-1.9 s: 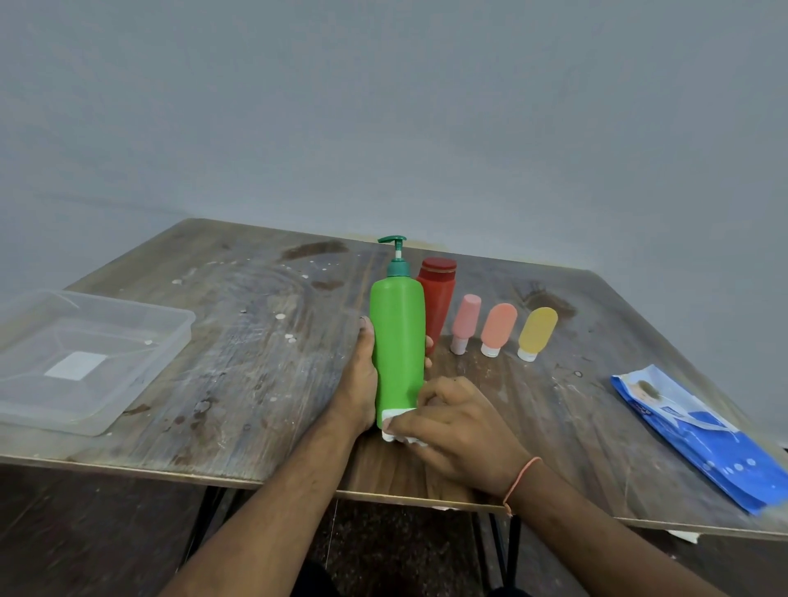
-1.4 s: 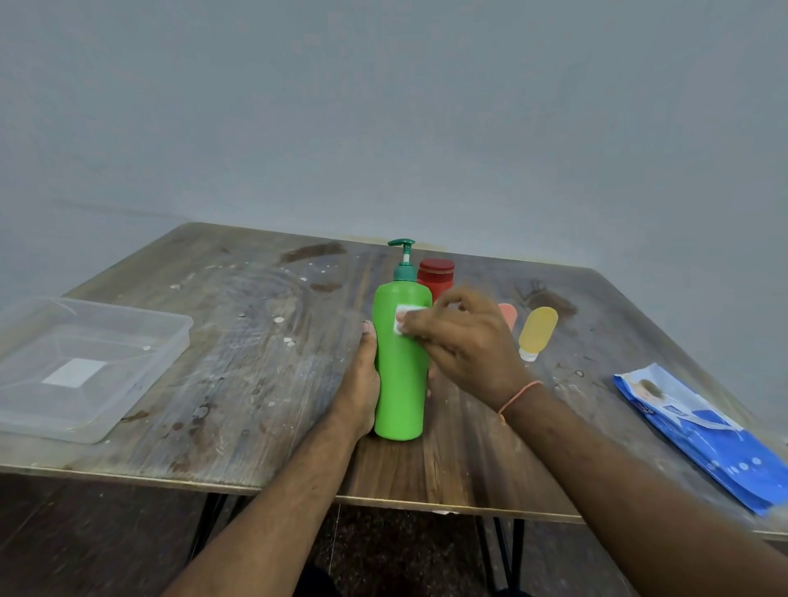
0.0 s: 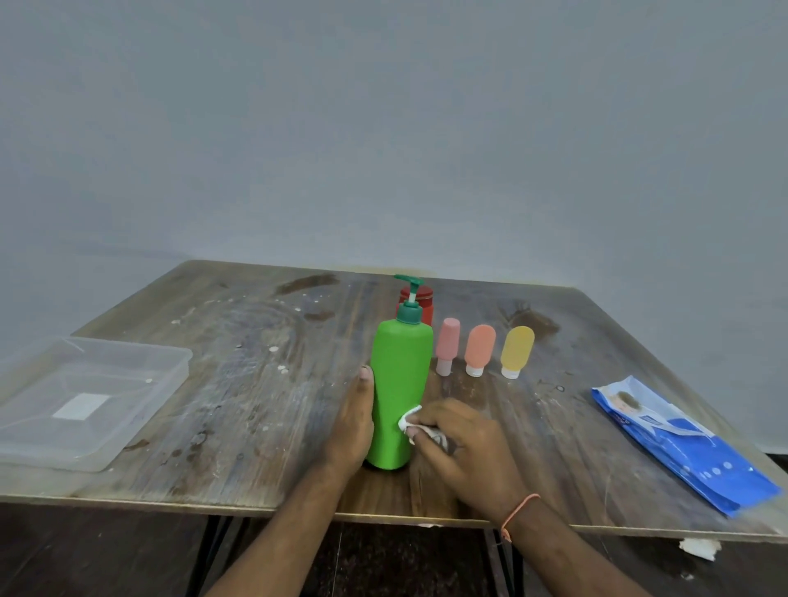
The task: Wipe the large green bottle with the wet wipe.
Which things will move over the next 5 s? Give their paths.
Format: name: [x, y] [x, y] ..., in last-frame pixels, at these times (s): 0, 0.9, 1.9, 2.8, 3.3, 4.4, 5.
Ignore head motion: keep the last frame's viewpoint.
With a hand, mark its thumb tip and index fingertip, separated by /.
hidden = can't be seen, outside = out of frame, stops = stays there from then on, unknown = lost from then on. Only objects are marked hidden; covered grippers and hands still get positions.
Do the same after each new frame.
large green pump bottle: [400, 384] [398, 409] [416, 416] [420, 410] [419, 415] [427, 398] [427, 398]
white wet wipe: [419, 426] [433, 340] [436, 334] [438, 329] [413, 323] [449, 321] [452, 289]
left hand: [364, 362]/[394, 369] [415, 361]/[418, 343] [450, 378]/[429, 330] [424, 362]/[429, 343] [421, 366]/[427, 345] [428, 356]/[430, 355] [425, 354]/[431, 351]
right hand: [414, 426]/[411, 419] [429, 341]/[425, 328] [440, 345]/[438, 332] [442, 348]/[439, 338] [427, 343]/[412, 338] [446, 320]/[472, 328] [457, 288]/[466, 283]

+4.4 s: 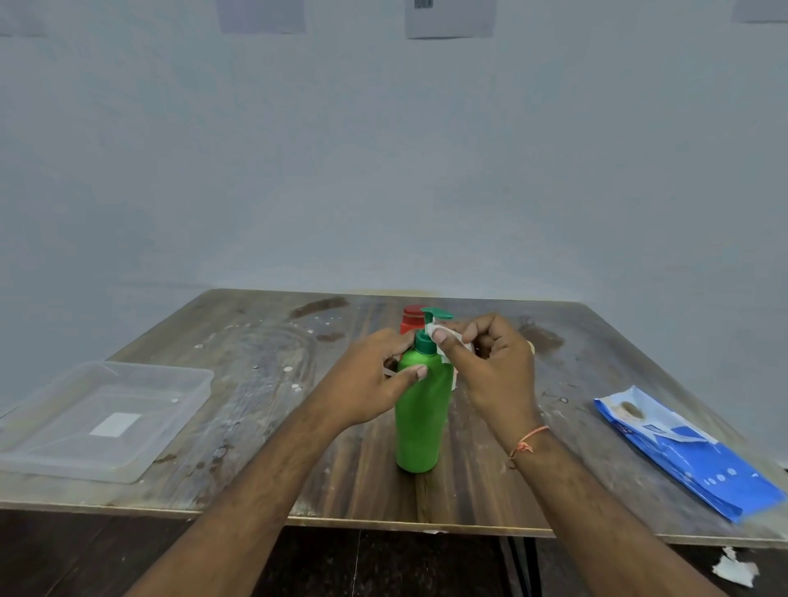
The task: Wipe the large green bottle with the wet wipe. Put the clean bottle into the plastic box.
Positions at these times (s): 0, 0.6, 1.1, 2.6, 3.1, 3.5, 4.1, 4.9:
large green pump bottle: [422, 404] [423, 404] [422, 403] [376, 363] [370, 342] stops
white wet wipe: [446, 336] [446, 306] [446, 309] [467, 485] [467, 485] [467, 485] [459, 478] [467, 471]
left hand: [426, 368]/[426, 365] [422, 366]/[426, 362] [419, 368]/[425, 360] [372, 412]/[368, 376] [366, 385]/[363, 355] [366, 387]/[335, 349] [453, 489]/[460, 461] [449, 479]/[451, 451]
right hand: [439, 334]/[464, 341] [447, 305]/[454, 300] [448, 313]/[460, 310] [389, 405]/[400, 408] [406, 405]/[404, 390] [465, 449]/[462, 437] [473, 500]/[465, 476] [484, 490]/[478, 480]

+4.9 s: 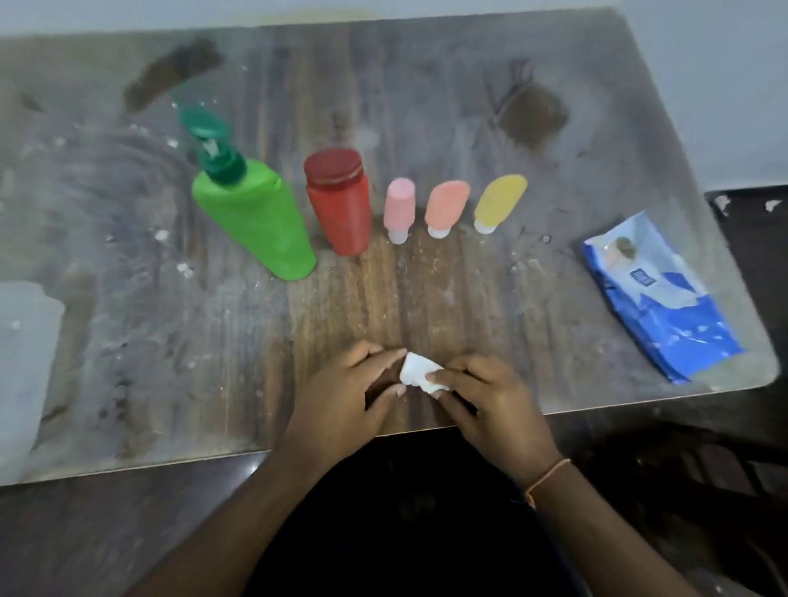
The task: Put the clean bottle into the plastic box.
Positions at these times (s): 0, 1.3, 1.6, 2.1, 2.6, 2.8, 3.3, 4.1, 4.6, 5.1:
large green pump bottle: [252, 212] [252, 212] [258, 210] [216, 211] outside outside outside outside outside outside
white wet wipe: [421, 372] [620, 344] stops
red bottle: [340, 202] [340, 202] [341, 201] [317, 212] [9, 256] outside outside outside outside outside
left hand: [401, 387]/[403, 348] [232, 284]/[177, 236] [248, 203]/[236, 139] [182, 196]/[177, 164] outside outside outside outside outside outside
right hand: [440, 387]/[433, 375] [353, 212]/[350, 153] [345, 196]/[329, 136] [317, 208]/[295, 168] outside outside outside outside outside outside

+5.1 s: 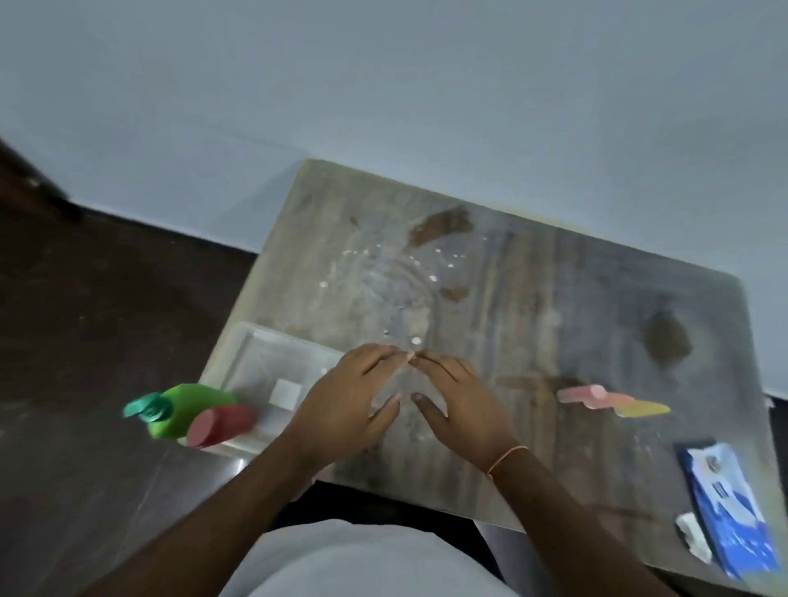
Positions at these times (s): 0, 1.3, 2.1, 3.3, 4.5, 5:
small pink travel tube: [582, 394] [578, 389] [302, 402] hidden hidden hidden
small salmon-orange travel tube: [609, 401] [602, 406] [354, 411] [287, 443] stops
left hand: [400, 391]/[406, 350] [600, 397]/[592, 387] [298, 402]/[298, 387] [256, 425]/[269, 412] [250, 442]/[268, 422] [264, 458]/[274, 419]
right hand: [415, 393]/[413, 357] [630, 415]/[623, 404] [370, 418]/[367, 406] [293, 453]/[290, 446] [294, 454]/[287, 446] [293, 463]/[291, 433]

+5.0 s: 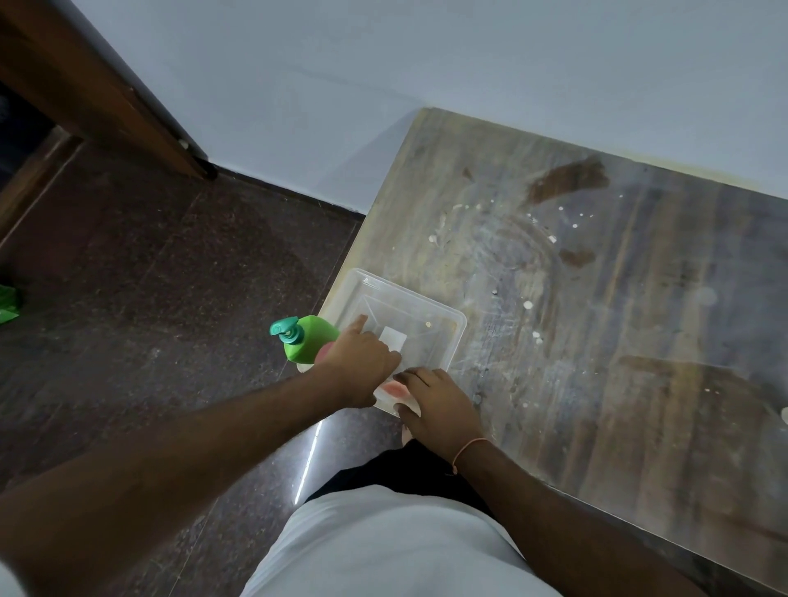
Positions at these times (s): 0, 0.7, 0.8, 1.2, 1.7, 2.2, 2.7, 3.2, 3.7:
small yellow travel tube: outside outside outside outside outside [704, 371] [490, 362] [426, 386] [418, 395]
left hand: [374, 395]/[383, 362] [570, 401]/[579, 362] [617, 410]/[624, 373] outside outside [747, 390]/[718, 372] [510, 381]/[495, 368] [424, 395]/[417, 399] [415, 398]/[411, 409]
right hand: [399, 405]/[397, 377] [591, 418]/[598, 389] [648, 432]/[653, 404] outside outside [766, 394]/[753, 374] [526, 368]/[506, 352] [445, 382]/[429, 370] [430, 386]/[417, 378]

